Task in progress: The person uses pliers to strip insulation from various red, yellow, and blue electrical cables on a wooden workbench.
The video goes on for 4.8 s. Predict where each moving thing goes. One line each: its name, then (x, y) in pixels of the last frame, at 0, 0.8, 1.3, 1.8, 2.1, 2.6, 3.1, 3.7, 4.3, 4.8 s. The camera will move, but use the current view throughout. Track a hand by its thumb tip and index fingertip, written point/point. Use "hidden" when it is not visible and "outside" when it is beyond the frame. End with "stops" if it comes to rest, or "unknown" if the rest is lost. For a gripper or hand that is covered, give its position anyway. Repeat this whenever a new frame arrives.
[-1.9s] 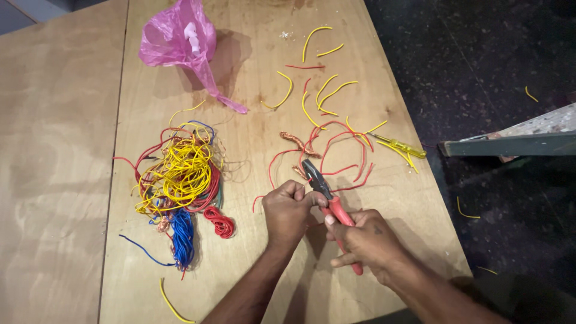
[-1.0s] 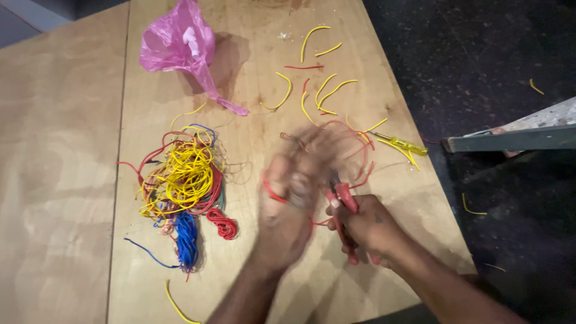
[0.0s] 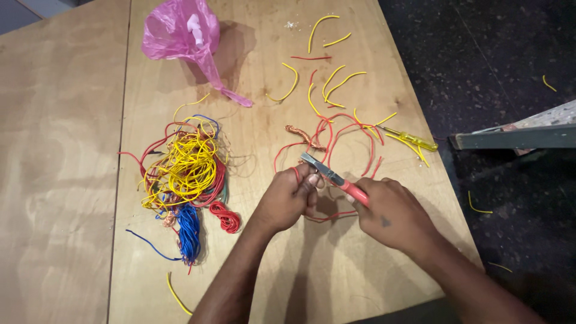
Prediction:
red-handled pliers: (347, 186) (370, 213) (373, 218) (365, 217) (365, 221) (376, 212) (363, 218) (362, 210) stops
red wire with exposed copper: (308, 176) (319, 189) (316, 186) (316, 184) (317, 184) (323, 182) (318, 186) stops
left hand: (314, 178)/(314, 187) (355, 206)/(314, 204) (352, 198)/(315, 199) (346, 183)/(316, 197) (345, 180)/(319, 197) (337, 182)/(327, 195) (338, 194)/(336, 201) (332, 190)/(334, 200) (333, 187)/(341, 200) (356, 200)/(317, 204)
right hand: (354, 201)/(359, 196) (341, 227)/(346, 218) (351, 222)/(342, 206) (343, 204)/(344, 196) (342, 206)/(344, 198) (350, 205)/(343, 188) (347, 214)/(328, 205) (349, 204)/(341, 195) (342, 208)/(340, 200) (341, 208)/(339, 207)

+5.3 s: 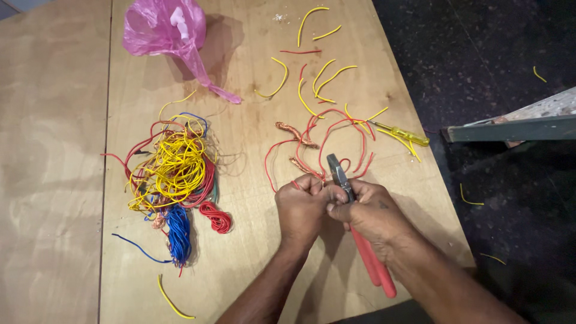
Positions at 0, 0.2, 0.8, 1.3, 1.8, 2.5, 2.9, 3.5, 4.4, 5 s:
red-handled pliers: (358, 223) (359, 222) (359, 220) (349, 222) (350, 220) (339, 222) (331, 225) (339, 216) (346, 216) (343, 211)
red wire with exposed copper: (311, 185) (320, 183) (316, 173) (312, 177) (313, 178) (309, 180) (303, 180) (298, 171) (298, 168) (307, 172)
left hand: (337, 188)/(315, 202) (339, 188)/(321, 201) (320, 147)/(322, 177) (311, 148)/(317, 183) (316, 152)/(319, 185) (312, 155)/(307, 185) (300, 162)/(295, 182) (283, 151)/(283, 169) (259, 151)/(277, 164) (269, 146)/(283, 178)
right hand: (329, 211)/(333, 202) (334, 209)/(331, 194) (333, 209)/(337, 193) (332, 215)/(322, 198) (332, 211)/(321, 195) (322, 197)/(319, 188) (333, 194)/(338, 188) (340, 191)/(341, 181) (326, 221)/(322, 220) (330, 221)/(326, 210)

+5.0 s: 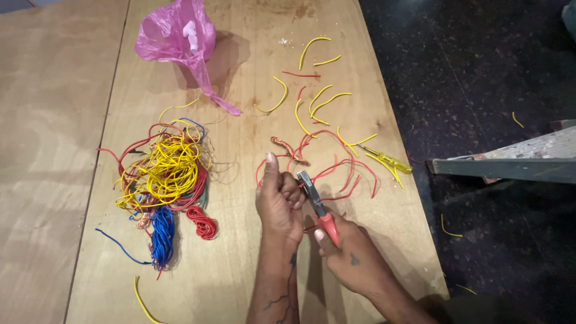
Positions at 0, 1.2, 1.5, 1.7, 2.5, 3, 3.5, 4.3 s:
red-handled pliers: (328, 225) (324, 225) (327, 235) (339, 238) (327, 235) (349, 238) (354, 218) (347, 194)
red wire with exposed copper: (299, 184) (293, 187) (296, 190) (305, 191) (298, 191) (264, 193) (249, 179) (266, 195)
left hand: (266, 156)/(276, 187) (283, 161)/(289, 188) (273, 163)/(284, 193) (293, 162)/(292, 195) (272, 165)/(276, 197) (228, 184)/(246, 204) (235, 158)/(256, 158) (282, 196)/(289, 185)
right hand: (316, 234)/(313, 223) (317, 234)/(311, 226) (317, 234)/(312, 215) (314, 231)/(309, 217) (317, 229)/(320, 223) (353, 215)/(352, 216) (355, 202)/(333, 183) (347, 212)/(343, 196)

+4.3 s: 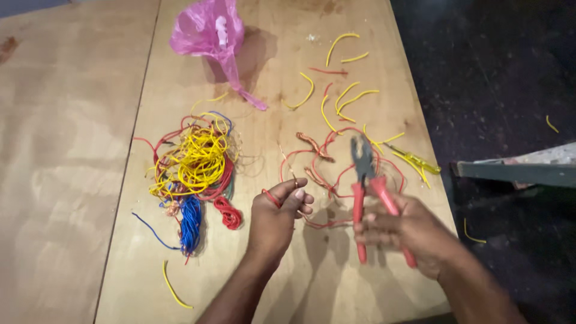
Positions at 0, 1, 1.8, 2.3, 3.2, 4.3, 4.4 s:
red-handled pliers: (372, 194) (335, 247) (343, 252) stops
red wire with exposed copper: (284, 191) (296, 202) (315, 203) (324, 202) (312, 209) (319, 231) (320, 228)
left hand: (300, 193)/(306, 182) (314, 206)/(310, 182) (324, 214)/(325, 195) (321, 205)/(327, 190) (320, 234)/(312, 188) (321, 235)/(326, 236) (322, 235)/(327, 236)
right hand: (367, 212)/(362, 196) (337, 268)/(340, 237) (361, 177)/(365, 178) (361, 177)/(354, 179) (382, 161)/(370, 179) (340, 235)/(341, 239) (346, 233)/(346, 236)

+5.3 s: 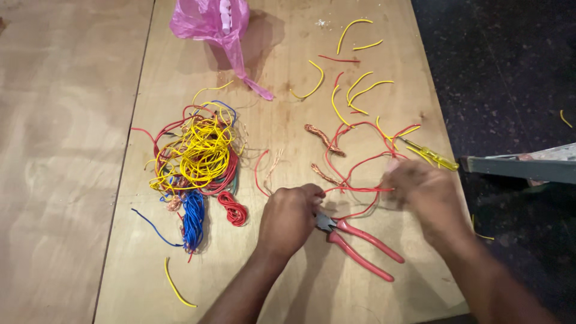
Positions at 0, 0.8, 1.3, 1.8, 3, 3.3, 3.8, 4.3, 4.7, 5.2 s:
red-handled pliers: (356, 244) (352, 236) (351, 224) (360, 211) (355, 211) (359, 217) (363, 217) (365, 217) (371, 216) (384, 219)
red wire with exposed copper: (322, 193) (308, 173) (311, 179) (322, 184) (322, 184) (321, 186) (314, 189) (316, 191) (321, 192) (329, 196)
left hand: (315, 202)/(322, 196) (303, 177)/(305, 175) (310, 181)/(307, 178) (321, 190)/(322, 188) (319, 187)/(325, 198) (323, 190)/(323, 196) (324, 194)/(319, 195) (325, 196)/(322, 193) (330, 194)/(327, 193) (362, 208)/(347, 204)
right hand: (391, 168)/(386, 176) (346, 249)/(351, 255) (350, 247)/(344, 237) (352, 231)/(350, 224) (350, 228)/(346, 224) (347, 232)/(347, 237) (347, 238)/(344, 234) (359, 236)/(345, 221) (365, 234)/(368, 226) (384, 240)/(387, 233)

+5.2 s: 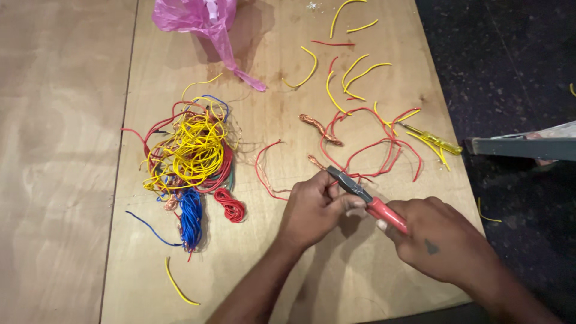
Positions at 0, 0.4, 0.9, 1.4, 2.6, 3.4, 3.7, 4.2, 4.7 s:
red-handled pliers: (378, 209) (372, 207) (366, 216) (371, 200) (370, 220) (395, 198) (415, 184) (396, 188) (376, 203)
red wire with exposed copper: (324, 187) (319, 183) (332, 178) (330, 172) (326, 184) (322, 170) (323, 175) (323, 179) (317, 183)
left hand: (358, 198)/(343, 194) (352, 189)/(321, 199) (352, 185)/(327, 198) (338, 171)/(346, 179) (354, 200)/(324, 205) (329, 163)/(332, 163) (321, 175)/(330, 170) (327, 187)/(330, 180) (350, 179)/(319, 195)
right hand: (382, 229)/(384, 222) (370, 231)/(365, 229) (355, 227)/(349, 225) (369, 219)/(369, 211) (356, 233)/(351, 226) (397, 221)/(397, 214) (419, 204)/(410, 182) (418, 200)/(401, 179) (368, 217)/(377, 225)

